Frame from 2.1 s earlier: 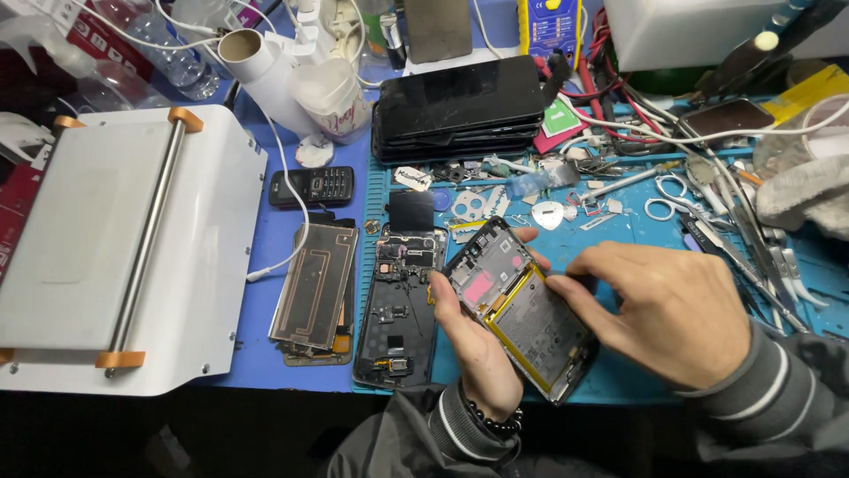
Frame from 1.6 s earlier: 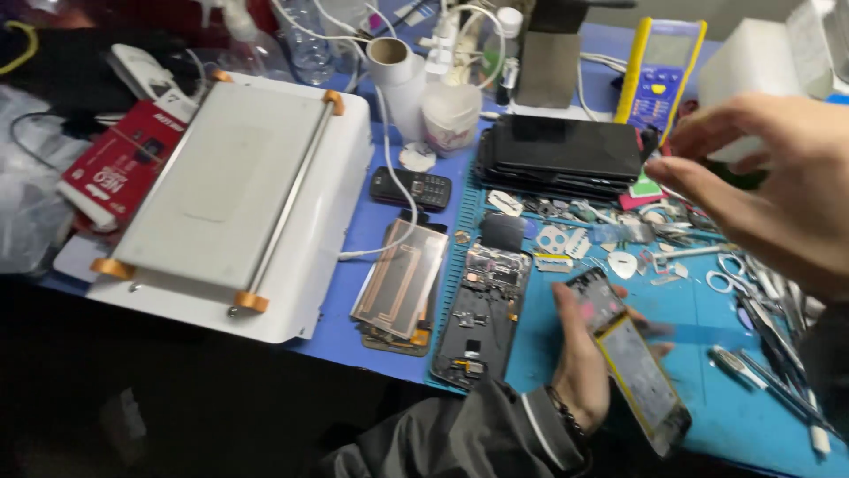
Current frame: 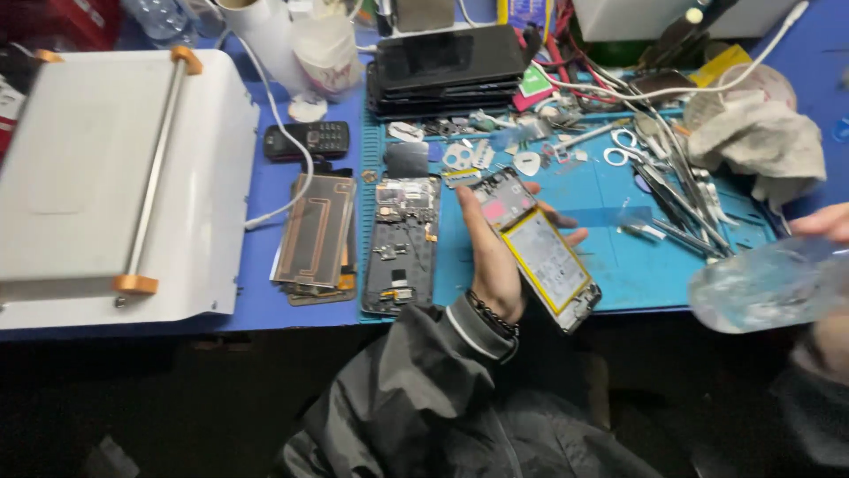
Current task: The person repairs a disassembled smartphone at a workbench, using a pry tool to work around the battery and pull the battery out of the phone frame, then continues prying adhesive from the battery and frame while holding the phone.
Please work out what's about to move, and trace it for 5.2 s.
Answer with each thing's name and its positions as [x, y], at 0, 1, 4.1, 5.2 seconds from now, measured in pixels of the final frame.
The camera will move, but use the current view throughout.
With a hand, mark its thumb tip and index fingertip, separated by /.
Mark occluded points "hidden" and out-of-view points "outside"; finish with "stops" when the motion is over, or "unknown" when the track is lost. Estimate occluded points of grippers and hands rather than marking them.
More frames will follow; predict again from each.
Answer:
phone frame with yellow-edged battery: [533, 250] [526, 256] [535, 230] [545, 202]
clear spray bottle: [776, 283] [637, 305] hidden hidden
thin translucent plastic pry strip: [594, 216] [592, 218] [609, 200] [561, 185]
left hand: [453, 195]/[537, 187] [448, 198]/[537, 198] [463, 205]/[540, 157] [465, 200]/[548, 155]
right hand: [792, 264]/[832, 231] [597, 229]/[573, 252] [703, 317]/[689, 293] [571, 199]/[568, 187]

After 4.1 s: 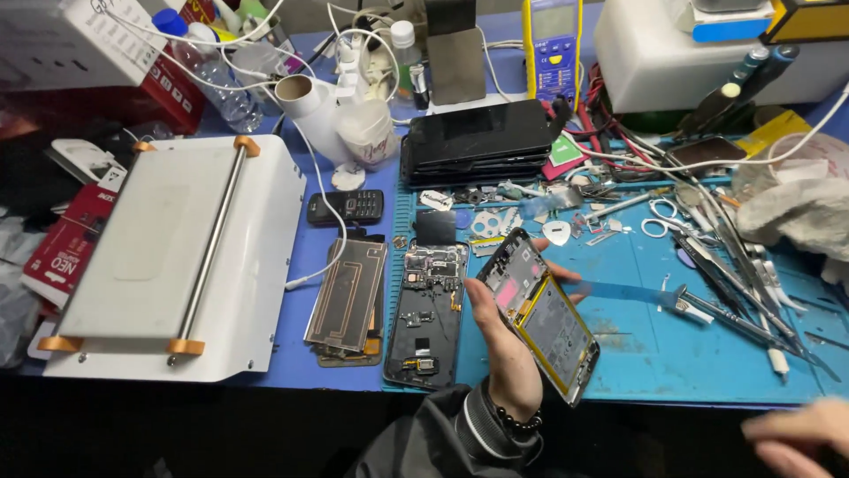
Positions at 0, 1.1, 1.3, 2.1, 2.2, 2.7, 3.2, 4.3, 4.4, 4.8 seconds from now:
phone frame with yellow-edged battery: [539, 316] [550, 288] [553, 288] [547, 292] [548, 294] [543, 296] stops
thin translucent plastic pry strip: [616, 292] [573, 268] [573, 270] hidden hidden hidden hidden hidden hidden hidden
right hand: [752, 416]/[733, 387] [583, 282]/[579, 271] [586, 285]/[580, 273] [593, 303]/[586, 293] [594, 305]/[590, 299] [613, 337]/[602, 327] [612, 339]/[608, 329] [579, 292]/[572, 282] [576, 288]/[570, 280] [580, 294]/[562, 272]

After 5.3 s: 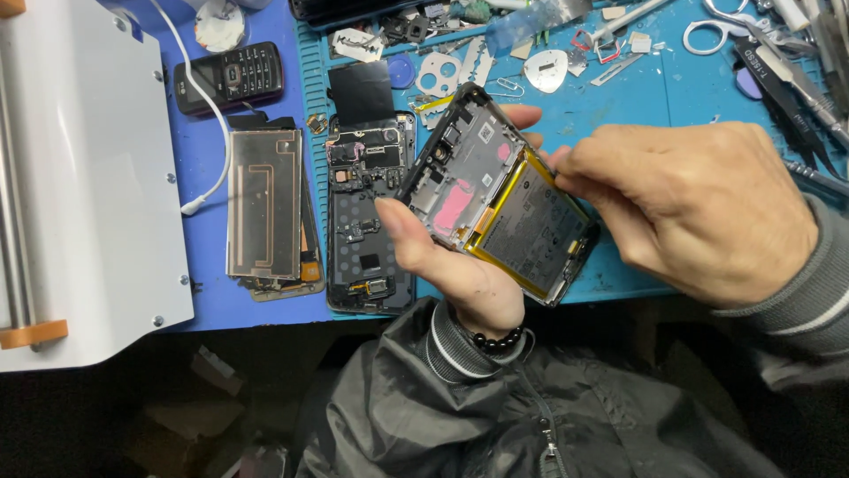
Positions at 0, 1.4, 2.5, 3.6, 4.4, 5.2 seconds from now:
thin translucent plastic pry strip: hidden hidden [532, 134] [547, 160] [566, 186] [578, 199]
left hand: [372, 218]/[510, 125] [361, 206]/[501, 112] [378, 200]/[514, 123] stops
right hand: [592, 195]/[567, 169] [603, 212]/[589, 208] [554, 156]/[538, 128] [585, 186]/[563, 171] [590, 194]/[593, 200] [603, 214]/[602, 211]

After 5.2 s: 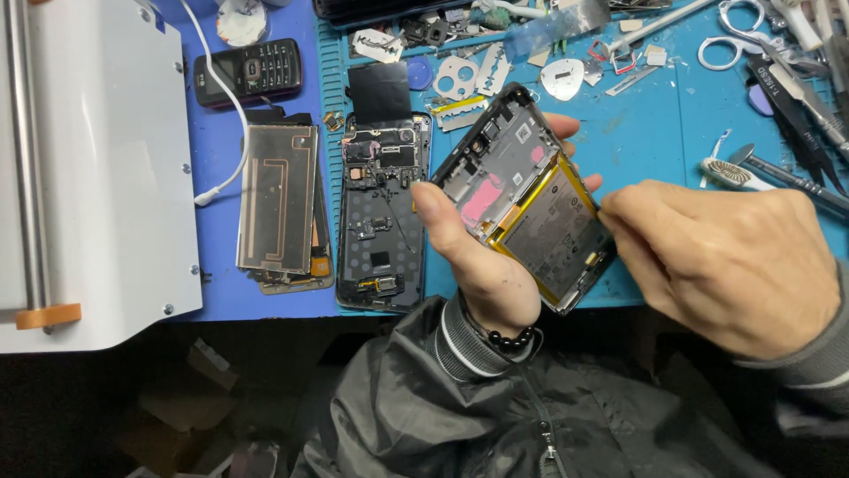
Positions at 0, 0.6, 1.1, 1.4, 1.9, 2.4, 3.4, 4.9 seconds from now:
phone frame with yellow-edged battery: [523, 202] [528, 202] [533, 203] [535, 201] [531, 202] [534, 208] [536, 239] [533, 195]
thin translucent plastic pry strip: [600, 208] [611, 221] [606, 215] [606, 205] [598, 197] hidden hidden hidden
left hand: [411, 198]/[543, 123] [411, 194]/[547, 123] [408, 193]/[556, 126] [411, 193]/[564, 127] [413, 184]/[565, 128] [419, 188]/[575, 139] [416, 210]/[576, 159] [400, 185]/[561, 123]
right hand: [623, 224]/[624, 221] [635, 233]/[639, 224] [640, 231]/[618, 218] [632, 219]/[624, 219] [617, 208]/[606, 196] [624, 203]/[609, 197] [622, 220]/[618, 213] [633, 225]/[628, 219]

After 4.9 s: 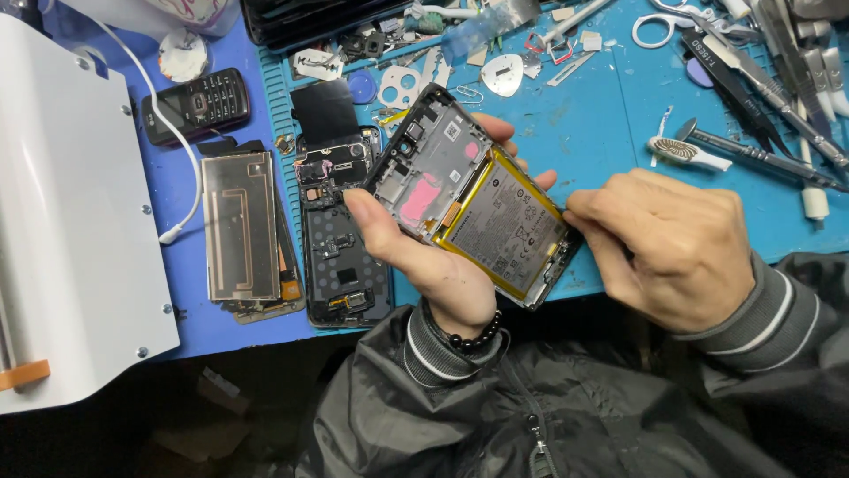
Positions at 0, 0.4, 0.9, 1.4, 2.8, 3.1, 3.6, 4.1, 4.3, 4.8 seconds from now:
phone frame with yellow-edged battery: [474, 198] [475, 204] [468, 208] stops
left hand: [344, 204]/[490, 125] [351, 210]/[494, 140] [353, 209]/[500, 143] [354, 207]/[501, 142] [361, 203]/[499, 149] [352, 202]/[495, 143] [350, 204]/[494, 147] [364, 202]/[496, 142] [365, 198]/[499, 134] [365, 201]/[503, 139]
right hand: [586, 214]/[578, 209] [568, 201]/[552, 192] [556, 191]/[550, 188] [565, 198]/[560, 193] [560, 196]/[540, 178] [554, 194]/[566, 197] [553, 187]/[550, 189] [532, 165]/[525, 166] [539, 168]/[517, 157] [544, 167]/[530, 156]

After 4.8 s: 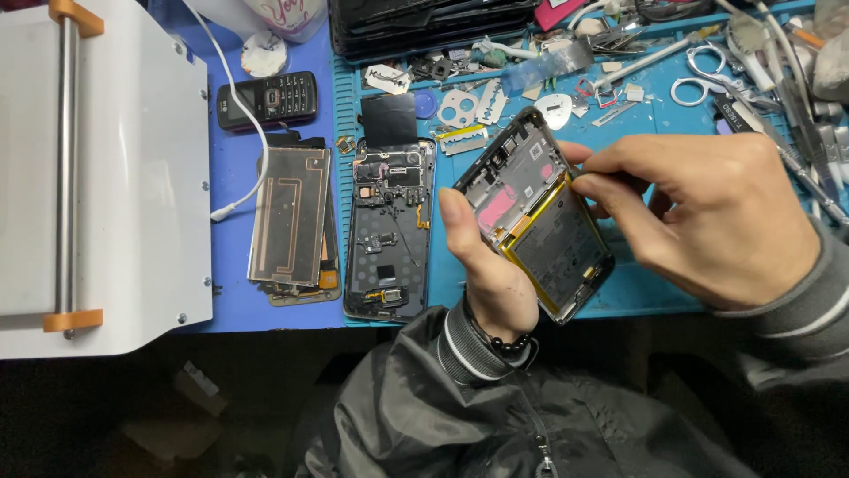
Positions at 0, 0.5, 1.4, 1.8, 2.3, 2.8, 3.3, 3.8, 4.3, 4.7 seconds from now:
thin translucent plastic pry strip: [577, 169] [572, 170] [581, 193] [587, 207] [596, 216] [590, 202] [585, 187] [600, 223] [607, 241] [607, 244]
right hand: [599, 187]/[590, 176] [595, 184]/[576, 160] [607, 215]/[597, 206] [611, 227]/[602, 216] [611, 227]/[607, 214] [607, 214]/[602, 212] [607, 212]/[599, 203] [622, 245]/[616, 235] [625, 255]/[632, 252] [621, 256]/[619, 255]

